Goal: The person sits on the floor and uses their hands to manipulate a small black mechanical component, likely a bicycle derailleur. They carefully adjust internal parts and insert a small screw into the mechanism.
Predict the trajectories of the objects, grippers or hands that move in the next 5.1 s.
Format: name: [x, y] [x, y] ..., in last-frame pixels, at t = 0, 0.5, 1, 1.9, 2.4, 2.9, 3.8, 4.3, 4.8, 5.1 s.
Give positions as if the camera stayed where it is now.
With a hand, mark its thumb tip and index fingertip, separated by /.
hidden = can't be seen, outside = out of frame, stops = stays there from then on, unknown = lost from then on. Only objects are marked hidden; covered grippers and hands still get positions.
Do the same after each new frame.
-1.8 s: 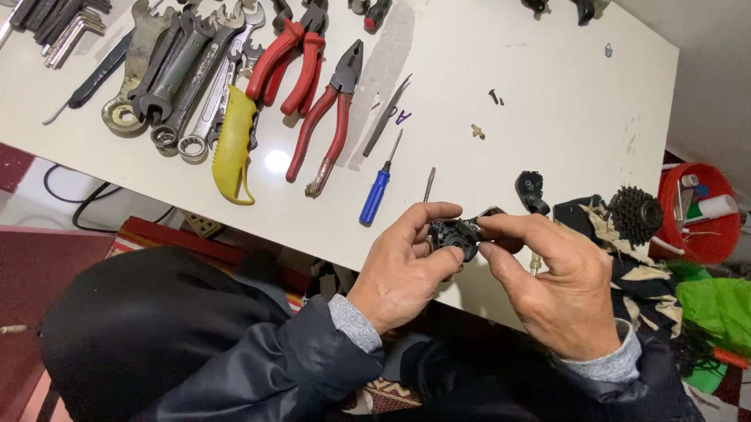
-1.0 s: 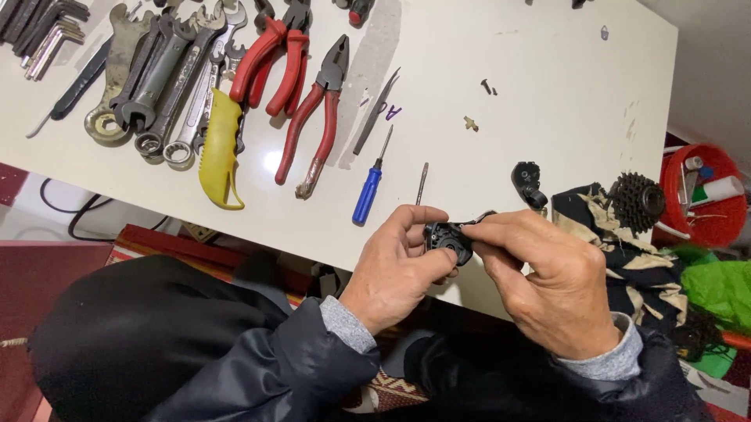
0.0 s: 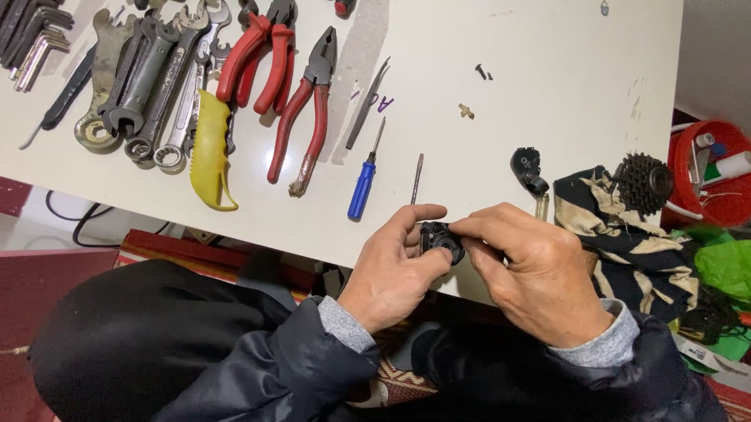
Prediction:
left hand: [447, 254]/[449, 216] [449, 255]/[448, 222] [450, 257]/[452, 229] [452, 256]/[457, 222] [452, 257]/[462, 224] [451, 255]/[454, 218] [453, 257]/[462, 221] [453, 258]/[458, 227] stops
right hand: [473, 237]/[451, 226] [466, 238]/[453, 228] [465, 244]/[456, 232] [475, 242]/[465, 232] [474, 240]/[463, 228] [478, 242]/[467, 221] [481, 242]/[474, 219] [474, 239]/[473, 218] [503, 229]/[497, 219] [494, 238]/[481, 232]

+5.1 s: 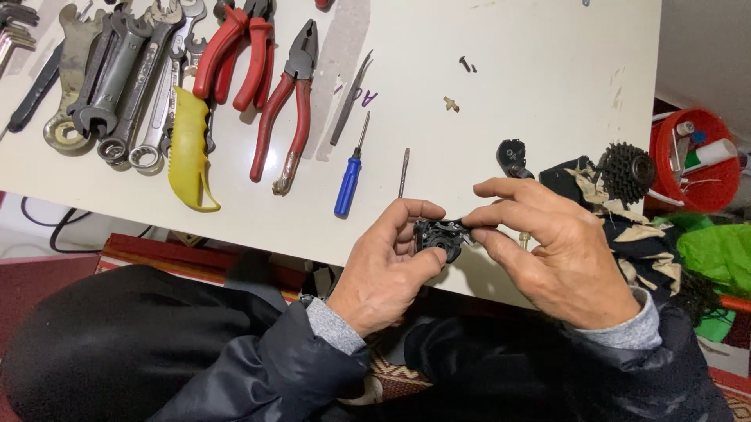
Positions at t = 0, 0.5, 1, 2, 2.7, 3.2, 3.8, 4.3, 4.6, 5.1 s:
right hand: [480, 231]/[468, 225] [479, 229]/[463, 225] [468, 244]/[473, 221] [474, 243]/[463, 233] [468, 251]/[462, 240] [468, 253]/[462, 246] [472, 249]/[470, 238] [467, 249]/[463, 241] [475, 248]/[471, 244] [473, 245]/[467, 245]

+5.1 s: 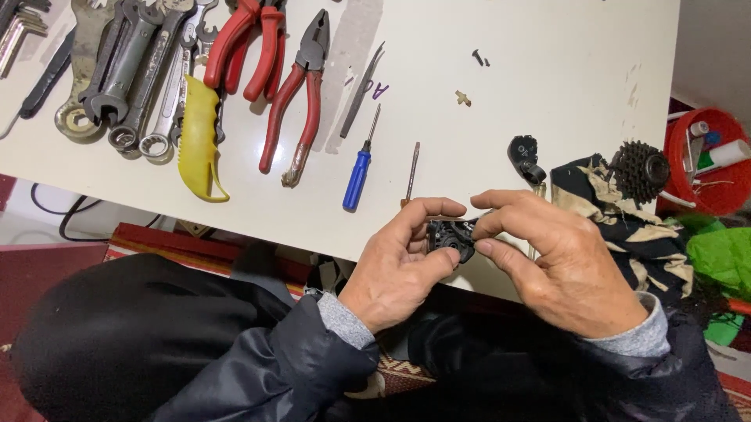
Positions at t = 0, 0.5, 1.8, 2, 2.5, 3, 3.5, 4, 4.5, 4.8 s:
left hand: [454, 255]/[464, 216] [454, 257]/[463, 220] [464, 255]/[461, 222] [464, 252]/[459, 220] [468, 249]/[468, 222] [470, 254]/[464, 231] [471, 259]/[464, 233] [471, 257]/[465, 232] [470, 251]/[467, 231] [466, 248]/[466, 233]
right hand: [483, 241]/[478, 240] [485, 249]/[476, 245] [495, 252]/[487, 252] [497, 247]/[495, 250] [498, 244]/[495, 245] [497, 246]/[497, 249] [495, 248]/[491, 251] [489, 247]/[487, 247] stops

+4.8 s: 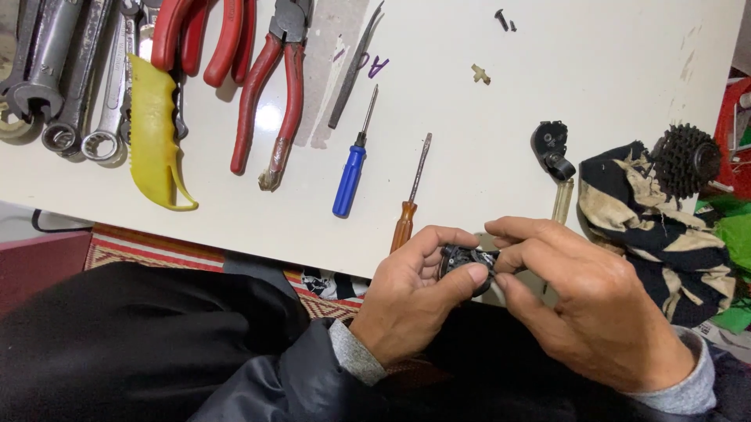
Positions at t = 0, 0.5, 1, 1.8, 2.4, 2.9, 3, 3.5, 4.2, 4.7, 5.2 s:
black bicycle shifter mechanism: [465, 261] [465, 263] [465, 266] [470, 262] [477, 269] [480, 265] [478, 267] [474, 272] stops
small thin black lever piece: hidden hidden hidden [500, 267] [525, 250] [509, 240] [502, 244] hidden hidden hidden [506, 276]
left hand: [481, 270]/[481, 248] [483, 274]/[484, 252] [485, 274]/[484, 253] [486, 276]/[478, 242] [486, 281]/[477, 250] [491, 282]/[484, 241] [491, 286]/[483, 241] [491, 297]/[486, 246] [488, 299]/[492, 252] stops
right hand: [504, 276]/[501, 270] [500, 276]/[502, 270] [501, 278]/[504, 272] [511, 279]/[516, 277] [540, 265]/[547, 261] [541, 246]/[511, 237] [534, 251]/[504, 239] [518, 274]/[481, 244] [491, 293]/[490, 266] [496, 286]/[488, 264] [506, 280]/[505, 261]

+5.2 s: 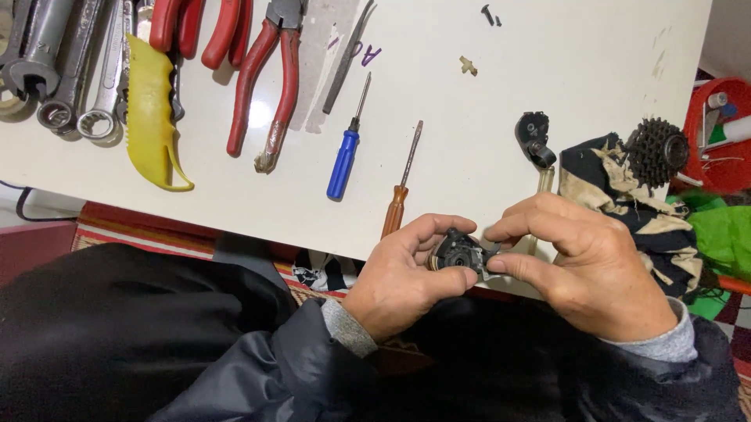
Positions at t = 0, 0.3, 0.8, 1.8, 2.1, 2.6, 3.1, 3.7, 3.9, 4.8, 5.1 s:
black bicycle shifter mechanism: [459, 254] [459, 252] [460, 250] [453, 247] [452, 245] [451, 243] [450, 241] stops
small thin black lever piece: [493, 253] [494, 251] [489, 250] [480, 249] [470, 245] [467, 240] [468, 234] [463, 232] [462, 231] hidden hidden
left hand: [473, 277]/[477, 231] [475, 276]/[475, 230] [473, 275]/[473, 229] [469, 267]/[469, 228] [467, 262]/[465, 223] [464, 262]/[464, 223] [467, 259]/[463, 220] [461, 245]/[463, 216] [457, 236]/[464, 220] stops
right hand: [492, 258]/[492, 240] [500, 257]/[496, 245] [510, 245]/[500, 223] [494, 257]/[494, 252] [485, 250]/[481, 244] [485, 243]/[480, 240] [491, 231]/[482, 238] [489, 238]/[474, 242] [485, 239]/[471, 239] [472, 248]/[469, 244] [465, 249]/[470, 239]

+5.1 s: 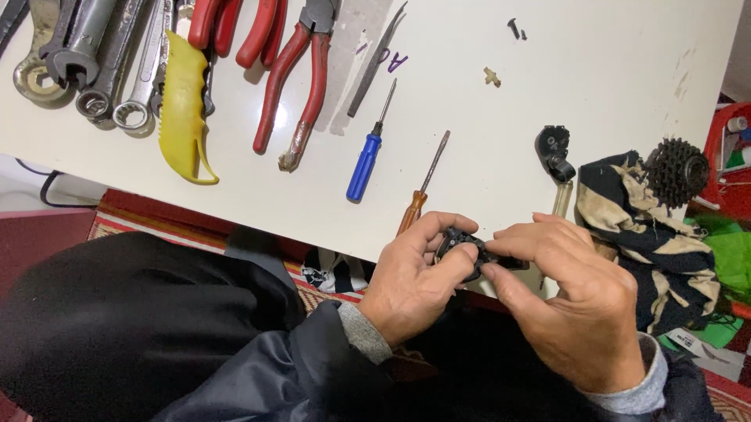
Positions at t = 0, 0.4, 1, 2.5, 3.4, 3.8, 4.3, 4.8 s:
right hand: [484, 258]/[491, 249] [488, 255]/[489, 255] [505, 246]/[505, 239] [499, 257]/[498, 250] [508, 249]/[502, 244] [506, 249]/[501, 242] [508, 250]/[504, 246] [508, 251]/[501, 237]

